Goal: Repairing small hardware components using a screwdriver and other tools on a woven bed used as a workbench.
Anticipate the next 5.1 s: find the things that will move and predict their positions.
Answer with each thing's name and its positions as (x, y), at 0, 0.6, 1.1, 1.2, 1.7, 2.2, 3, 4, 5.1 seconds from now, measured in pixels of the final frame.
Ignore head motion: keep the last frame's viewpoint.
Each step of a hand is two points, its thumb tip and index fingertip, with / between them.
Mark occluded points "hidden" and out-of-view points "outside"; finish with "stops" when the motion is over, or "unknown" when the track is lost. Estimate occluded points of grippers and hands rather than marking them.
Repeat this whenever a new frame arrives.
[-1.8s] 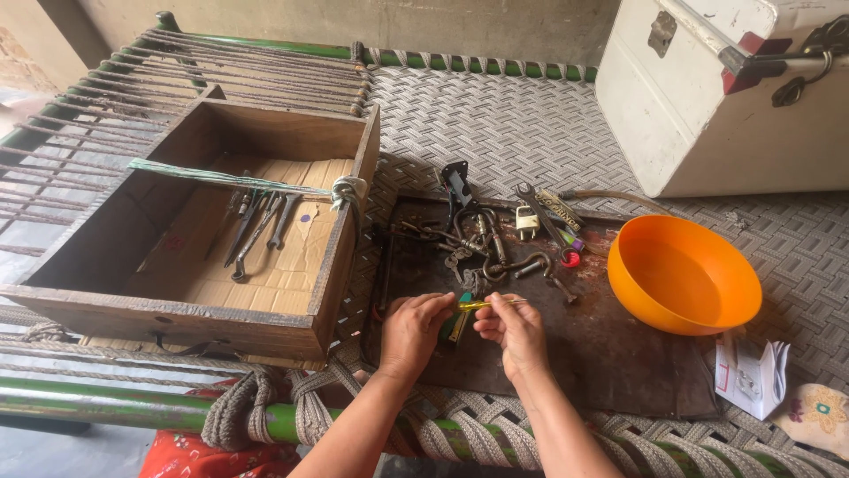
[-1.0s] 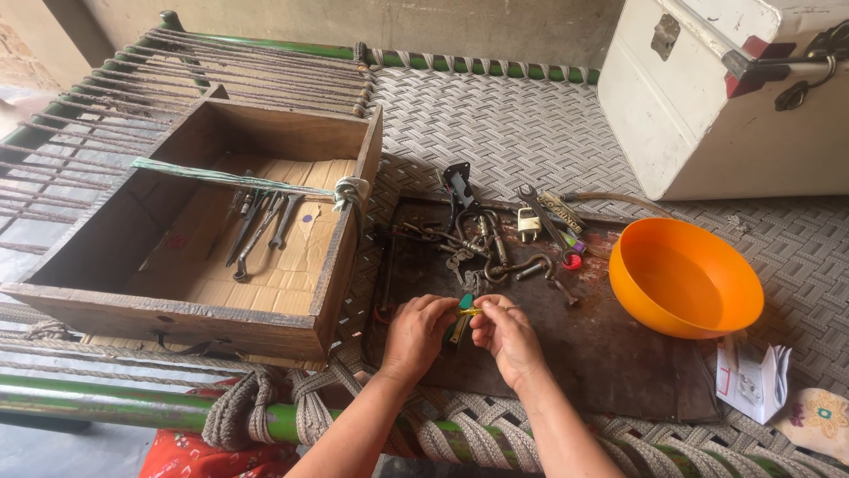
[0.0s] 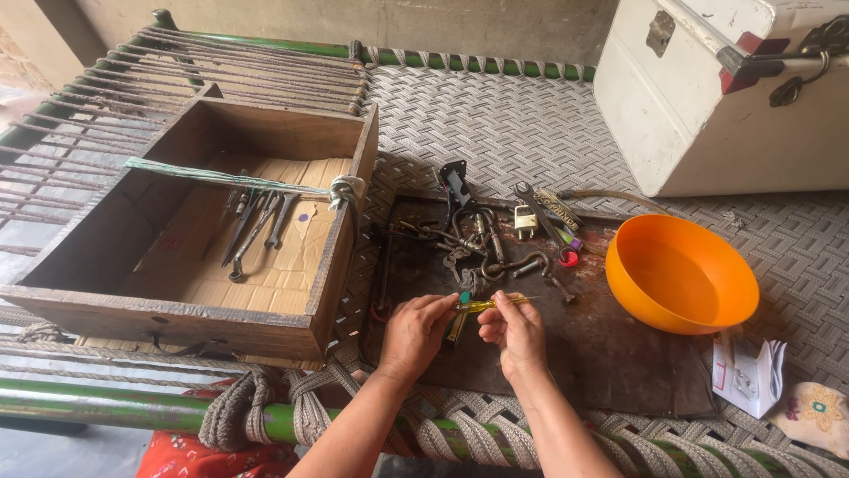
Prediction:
right hand: (503, 294)/(496, 301) (477, 301)/(468, 307) (497, 295)/(493, 300) (499, 295)/(496, 300) (482, 300)/(484, 310) (498, 295)/(500, 305) (492, 298)/(489, 302) (496, 294)/(492, 306) (500, 295)/(496, 308)

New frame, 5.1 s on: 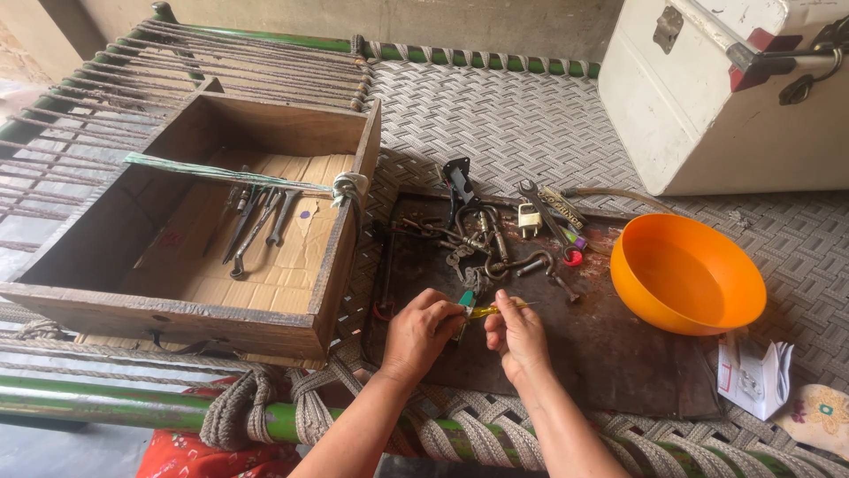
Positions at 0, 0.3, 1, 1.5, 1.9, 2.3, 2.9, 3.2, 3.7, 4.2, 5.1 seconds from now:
right hand: (502, 293)/(497, 306) (490, 297)/(487, 310) (510, 292)/(500, 303) (486, 297)/(477, 309) (510, 291)/(499, 300) (489, 299)/(483, 308) (509, 293)/(499, 299) (497, 293)/(494, 300) (507, 292)/(502, 302) (498, 294)/(499, 305) (491, 296)/(494, 308)

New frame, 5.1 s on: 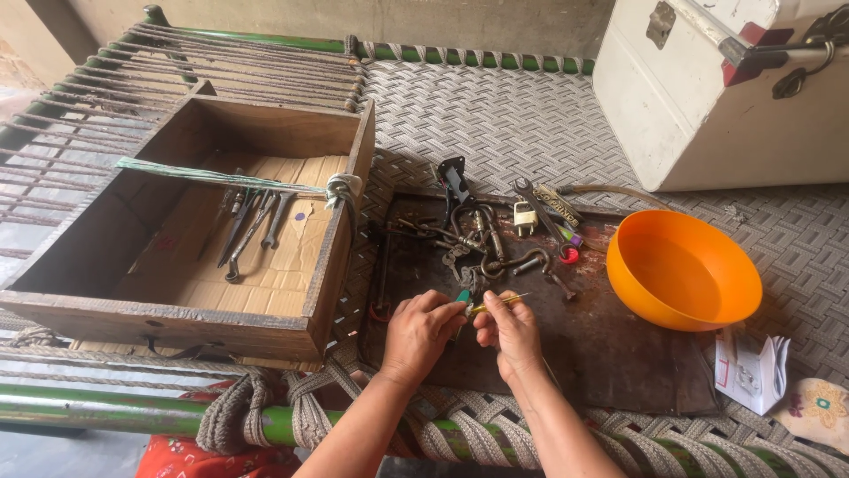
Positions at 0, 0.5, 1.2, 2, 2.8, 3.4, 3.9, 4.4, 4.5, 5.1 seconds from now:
yellow screwdriver with orange cap: (480, 308) (482, 308) (476, 308) (477, 309) (486, 308) (479, 310) (481, 309) (461, 291) (454, 291) (432, 298)
small grey-white rag: (468, 309) hidden hidden hidden (467, 314) (468, 315) (464, 314) (425, 284) stops
left hand: (464, 321)/(462, 304) (459, 319)/(460, 303) (461, 322)/(461, 309) (461, 321)/(458, 307) (462, 322)/(461, 306) (462, 320)/(458, 315) (459, 315)/(458, 310) (422, 289)/(436, 287) (422, 291)/(435, 288) (411, 281)/(424, 269)
right hand: (490, 294)/(492, 306) (498, 295)/(502, 305) (478, 299)/(475, 309) (495, 293)/(493, 304) (510, 289)/(506, 300) (480, 298)/(482, 309) (497, 293)/(495, 300) (498, 295)/(494, 296) (491, 297)/(488, 298) (448, 322)/(451, 325)

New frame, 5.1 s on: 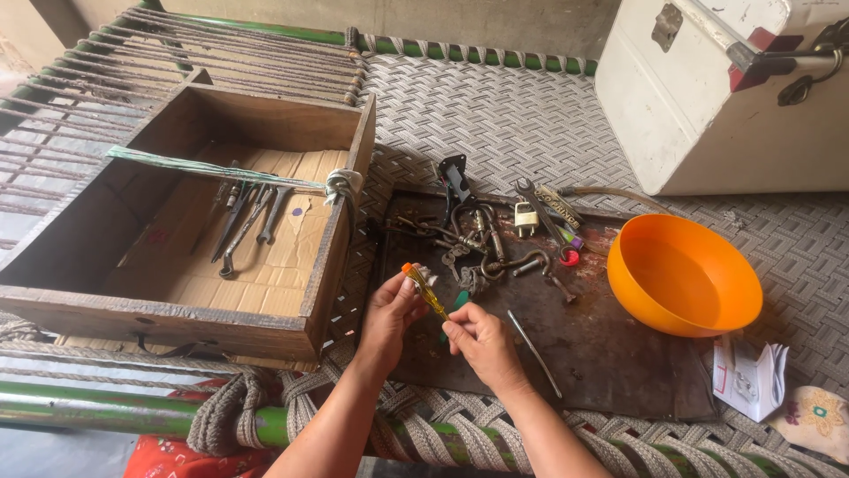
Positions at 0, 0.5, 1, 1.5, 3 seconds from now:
yellow screwdriver with orange cap: (431, 297) (422, 299) (437, 277) (486, 300) (466, 293)
small grey-white rag: (423, 276) (415, 287) hidden hidden (436, 334)
left hand: (410, 280)/(423, 268) (396, 277)/(416, 275) (437, 289)/(452, 295) (470, 306)/(470, 313) (432, 320)/(434, 315)
right hand: (447, 322)/(450, 325) (443, 325)/(445, 336) (449, 319)/(446, 326) (487, 296)/(476, 295) (512, 299)/(498, 289)

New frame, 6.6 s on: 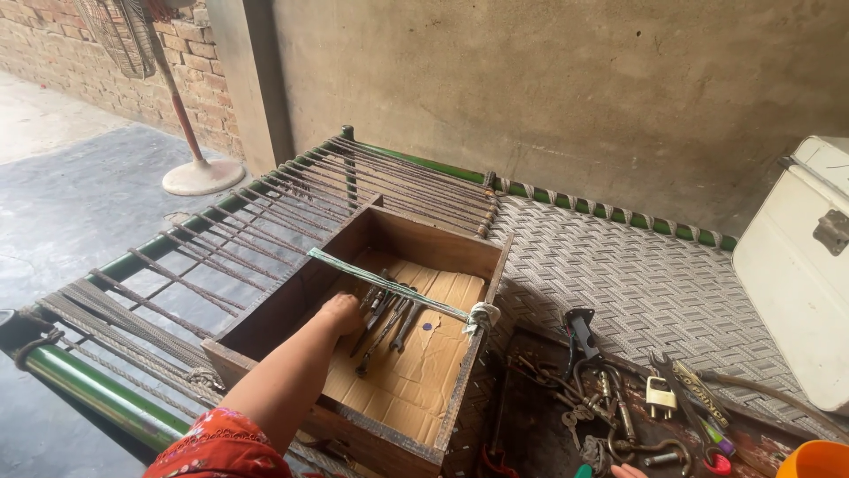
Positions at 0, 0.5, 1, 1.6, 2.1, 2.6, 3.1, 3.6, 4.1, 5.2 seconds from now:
left hand: (362, 319)/(354, 310) (374, 314)/(356, 313) (363, 307)/(369, 306) (464, 364)/(483, 349) outside outside outside/(574, 470) outside/(577, 471) outside outside

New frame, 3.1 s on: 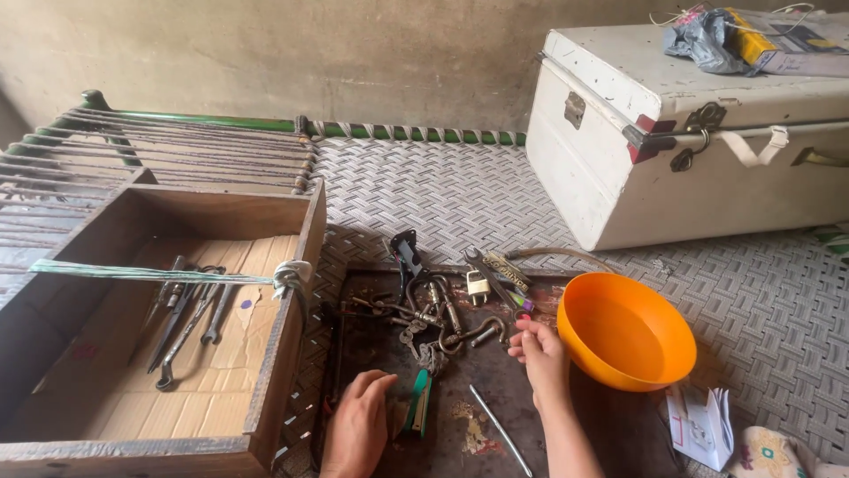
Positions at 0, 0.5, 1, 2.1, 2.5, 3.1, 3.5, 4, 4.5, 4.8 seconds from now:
bent metal latch hook with chain: (423, 335) (423, 335) (423, 335) (423, 335) (431, 331) (444, 325) (475, 331) (460, 337) stops
left hand: (383, 397)/(391, 378) (374, 395)/(392, 378) (381, 396)/(397, 383) (379, 407)/(397, 394) stops
right hand: (524, 332)/(517, 323) (487, 337)/(482, 332) (434, 359)/(427, 352) (440, 321)/(455, 295) (383, 353)/(394, 323) (459, 336)/(445, 329) (520, 326)/(515, 314) (458, 323)/(452, 313) (440, 335)/(438, 330) (454, 330)/(453, 325)

